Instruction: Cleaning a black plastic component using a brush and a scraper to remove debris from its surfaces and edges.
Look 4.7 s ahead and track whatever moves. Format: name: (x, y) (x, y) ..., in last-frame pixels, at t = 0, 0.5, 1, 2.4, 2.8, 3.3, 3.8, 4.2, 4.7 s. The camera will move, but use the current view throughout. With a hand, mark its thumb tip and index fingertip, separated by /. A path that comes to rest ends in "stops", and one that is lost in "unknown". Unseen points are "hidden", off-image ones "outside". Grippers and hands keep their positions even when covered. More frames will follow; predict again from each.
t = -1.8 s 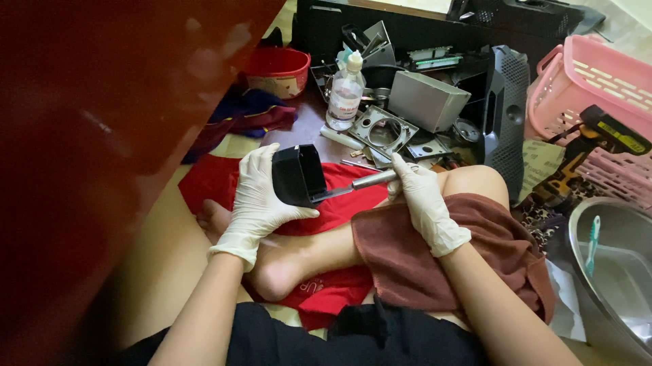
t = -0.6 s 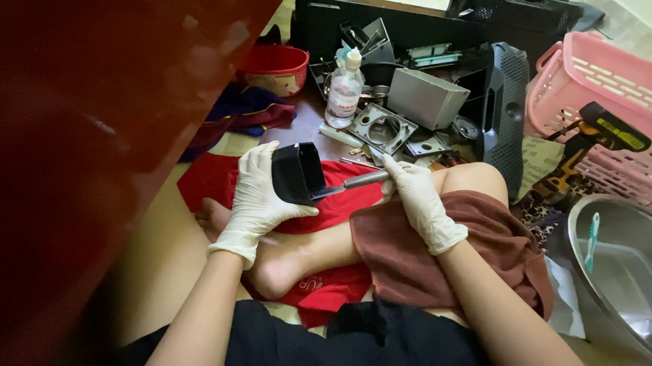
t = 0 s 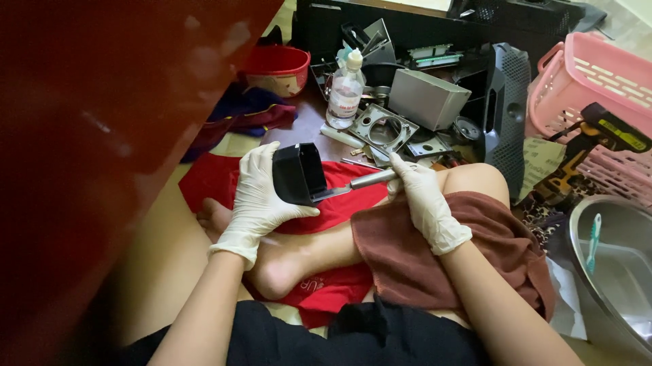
black plastic housing: (298, 174) (300, 174) (299, 174) (346, 151) (377, 141) (373, 157) (354, 166) (341, 169) (293, 146)
metal scraper with silver handle: (361, 183) (358, 185) (364, 184) (405, 176) (420, 172) (416, 174) (402, 180) (381, 170) (358, 148)
left hand: (314, 216)/(278, 140) (314, 218)/(279, 141) (315, 218)/(278, 141) (364, 200)/(327, 115) (387, 195)/(363, 102) (376, 210)/(361, 118) (357, 209)/(344, 130) (352, 209)/(326, 139) (325, 179)/(275, 127)
right hand: (390, 154)/(392, 171) (387, 157)/(389, 176) (395, 153)/(396, 171) (446, 150)/(446, 166) (467, 151)/(454, 170) (463, 148)/(451, 170) (451, 153)/(446, 173) (415, 139)/(414, 159) (375, 115)/(374, 128)

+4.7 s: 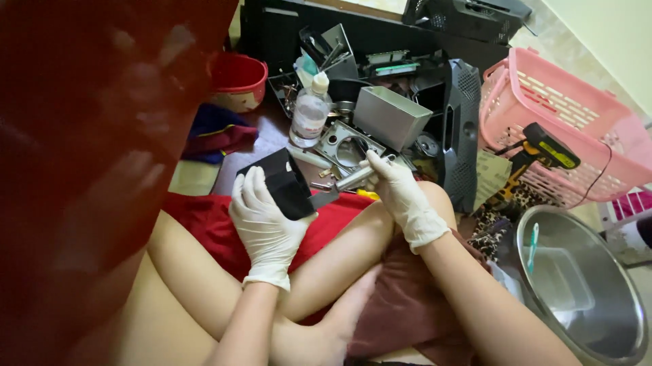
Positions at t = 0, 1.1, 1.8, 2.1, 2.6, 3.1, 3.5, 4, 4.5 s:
black plastic housing: (280, 184) (276, 194) (279, 197) (279, 196) (279, 199) (281, 198) (281, 197) (280, 195) (286, 188)
metal scraper with silver handle: (348, 183) (339, 184) (333, 193) (333, 192) (337, 190) (338, 192) (339, 192) (344, 184) (341, 181)
left hand: (315, 216)/(261, 167) (301, 226)/(270, 171) (302, 226)/(275, 174) (303, 228)/(274, 172) (303, 227)/(274, 175) (306, 226)/(279, 175) (308, 230)/(279, 174) (310, 228)/(275, 172) (302, 215)/(280, 165)
right hand: (366, 152)/(363, 162) (360, 152)/(360, 165) (354, 161)/(351, 172) (350, 161)/(351, 171) (357, 160)/(359, 170) (358, 159)/(358, 169) (357, 159)/(357, 170) (365, 156)/(364, 167) (361, 154)/(360, 167)

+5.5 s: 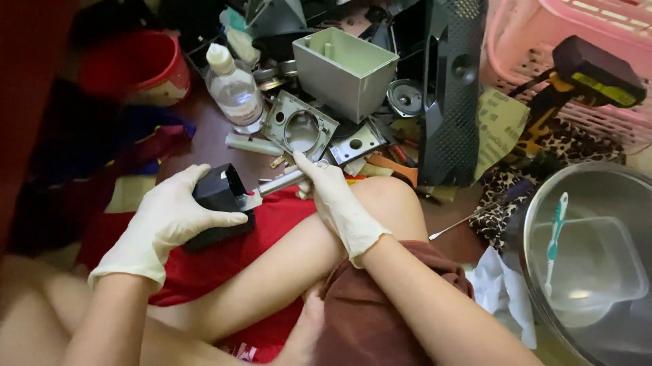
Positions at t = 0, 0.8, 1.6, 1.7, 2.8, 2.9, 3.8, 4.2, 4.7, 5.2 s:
black plastic housing: (219, 205) (240, 231) (186, 227) (165, 228) (191, 215) (188, 220) (183, 217) (202, 218) (203, 234) (213, 265)
metal scraper with silver handle: (275, 184) (315, 194) (303, 187) (294, 183) (314, 186) (309, 186) (315, 187) (311, 168) (349, 178) (317, 201)
left hand: (238, 223)/(208, 171) (269, 261)/(248, 215) (226, 246)/(199, 181) (214, 241)/(175, 155) (240, 228)/(202, 180) (242, 239)/(207, 191) (236, 233)/(198, 181) (251, 256)/(214, 185) (253, 269)/(217, 193) (241, 304)/(223, 241)
right hand: (294, 151)/(292, 171) (331, 149)/(340, 168) (325, 128)/(334, 150) (322, 129)/(329, 152) (343, 132)/(361, 158) (335, 132)/(357, 157) (348, 150)/(349, 167) (358, 138)/(345, 160) (398, 161)/(391, 184) (350, 168)/(350, 187)

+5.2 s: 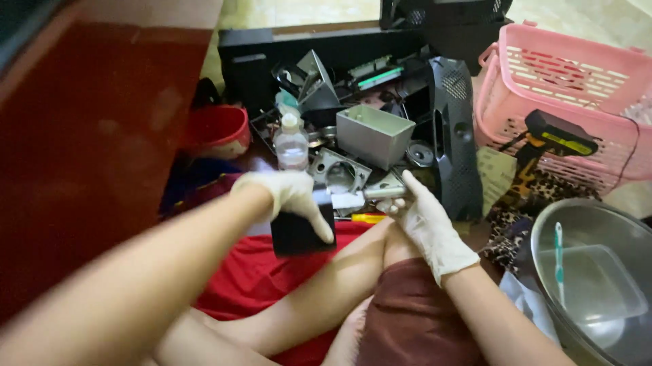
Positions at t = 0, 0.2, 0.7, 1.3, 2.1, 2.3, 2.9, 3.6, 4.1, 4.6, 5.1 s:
black plastic housing: (301, 224) (301, 225) (278, 237) (280, 233) (269, 238) (267, 240) (271, 236) stops
metal scraper with silver handle: (373, 194) (350, 204) (325, 209) (273, 224) (258, 232) (262, 233) (279, 232) (282, 232) (272, 232) (280, 234) (282, 234)
left hand: (327, 249)/(303, 211) (333, 244)/(311, 212) (310, 264)/(240, 224) (308, 263)/(243, 220) (304, 257)/(242, 225) (305, 256)/(243, 224) (302, 260)/(251, 227) stops
right hand: (405, 167)/(401, 186) (389, 174)/(375, 189) (361, 179)/(356, 184) (280, 171)/(268, 180) (243, 193)/(239, 209) (250, 193)/(245, 209) (272, 193)/(264, 208) (275, 187)/(265, 205) (261, 191)/(253, 207) (269, 195)/(263, 211) (276, 189)/(265, 206)

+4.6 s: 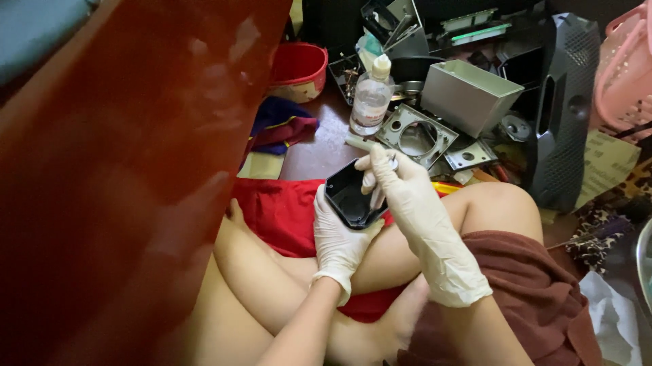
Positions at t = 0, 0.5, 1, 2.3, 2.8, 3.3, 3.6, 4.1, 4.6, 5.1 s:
metal scraper with silver handle: (379, 193) (382, 193) (408, 181) (409, 192) (396, 196) (392, 196) (397, 194) (400, 176) (392, 180) (399, 181)
left hand: (385, 226)/(336, 183) (386, 226)/(332, 184) (385, 230)/(331, 187) (383, 229)/(322, 186) (381, 226)/(320, 186) (382, 224)/(322, 185) (382, 225)/(324, 187) (385, 224)/(325, 185) (390, 224)/(329, 184) (388, 223)/(337, 185)
right hand: (377, 148)/(361, 166) (385, 142)/(364, 160) (414, 135)/(412, 132) (422, 137)/(421, 161) (405, 139)/(400, 164) (398, 138)/(394, 163) (406, 133)/(402, 157) (386, 176)/(388, 161) (383, 150)/(379, 166) (392, 151)/(385, 169)

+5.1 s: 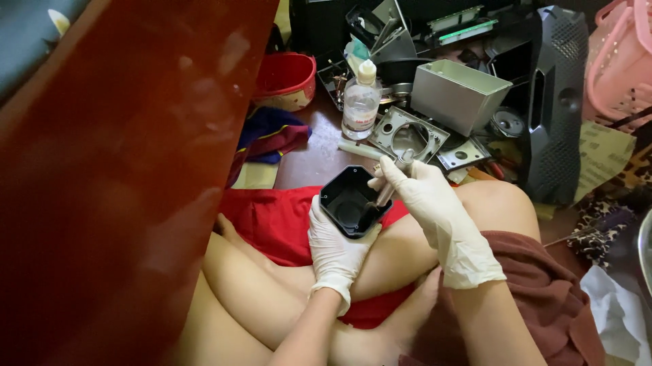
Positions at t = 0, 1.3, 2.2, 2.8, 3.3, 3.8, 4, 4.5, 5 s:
metal scraper with silver handle: (389, 187) (382, 186) (381, 185) (380, 188) (375, 190) (379, 189) (382, 187) (392, 178) (392, 179)
right hand: (380, 157)/(375, 175) (375, 155)/(370, 171) (372, 157)/(369, 171) (368, 162)/(366, 176) (361, 163)/(359, 177) (371, 161)/(367, 173) (372, 160)/(368, 170) (382, 152)/(380, 158) (389, 155)/(386, 158)

